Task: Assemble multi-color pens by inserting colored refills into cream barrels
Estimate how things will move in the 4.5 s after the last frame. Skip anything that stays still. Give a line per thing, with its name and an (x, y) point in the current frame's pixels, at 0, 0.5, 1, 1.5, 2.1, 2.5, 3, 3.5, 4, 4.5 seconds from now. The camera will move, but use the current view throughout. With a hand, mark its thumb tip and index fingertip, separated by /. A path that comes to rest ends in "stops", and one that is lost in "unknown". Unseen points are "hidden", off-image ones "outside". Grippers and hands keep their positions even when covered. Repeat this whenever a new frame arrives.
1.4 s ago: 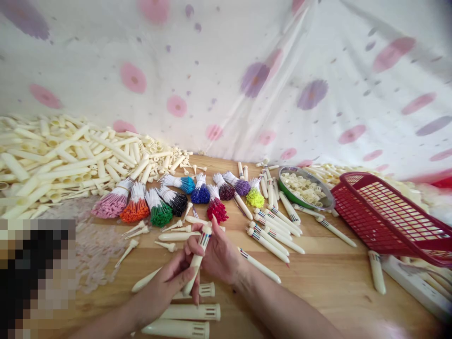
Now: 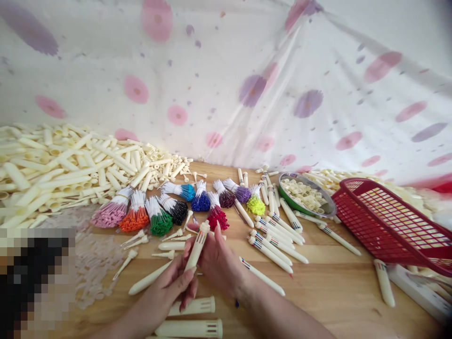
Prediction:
cream multi-color pen: (195, 255) (191, 260) (197, 266) (193, 263) (192, 262) (198, 269) (193, 269) (193, 254) (277, 226) hidden
empty cream pen barrel: (194, 306) (194, 306) (194, 306) (194, 306) (194, 306) (194, 306) (194, 306) (194, 306) (194, 316) (191, 258)
empty cream pen barrel: (189, 329) (189, 329) (189, 329) (189, 329) (189, 329) (189, 329) (189, 329) (189, 329) (192, 338) (194, 270)
empty cream pen barrel: outside outside outside outside outside outside outside outside outside (187, 284)
empty cream pen barrel: (150, 279) (150, 279) (150, 279) (150, 279) (150, 279) (150, 279) (150, 279) (150, 279) (150, 279) (150, 260)
left hand: (195, 266)/(200, 253) (191, 270)/(194, 282) (194, 278)/(198, 283) (189, 271)/(193, 286) (188, 270)/(191, 286) (194, 273)/(196, 293) (188, 274)/(192, 295) (191, 268)/(193, 274) (190, 325)/(204, 287) (192, 290)/(207, 263)
right hand: (216, 224)/(190, 229) (204, 236)/(188, 236) (213, 222)/(190, 236) (214, 225)/(190, 228) (205, 241)/(193, 225) (214, 223)/(197, 228) (213, 226)/(200, 227) (216, 232)/(202, 222) (264, 215)/(262, 206) (236, 219)/(245, 233)

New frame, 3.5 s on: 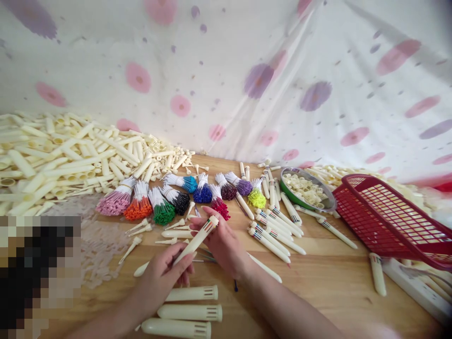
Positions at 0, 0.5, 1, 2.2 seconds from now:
cream multi-color pen: (196, 241) (277, 218) hidden hidden
empty cream pen barrel: (192, 294) (197, 294) (194, 244) hidden
empty cream pen barrel: (190, 312) (196, 314) (197, 255) hidden
empty cream pen barrel: (177, 329) (187, 332) (189, 269) (173, 269)
empty cream pen barrel: (145, 268) (145, 268) (156, 244) (143, 242)
left hand: (193, 254)/(195, 260) (192, 305)/(205, 272) (193, 275)/(208, 251) (176, 252)/(183, 228)
right hand: (218, 221)/(204, 211) (264, 207)/(263, 198) (237, 210)/(245, 224) (177, 251)/(169, 240)

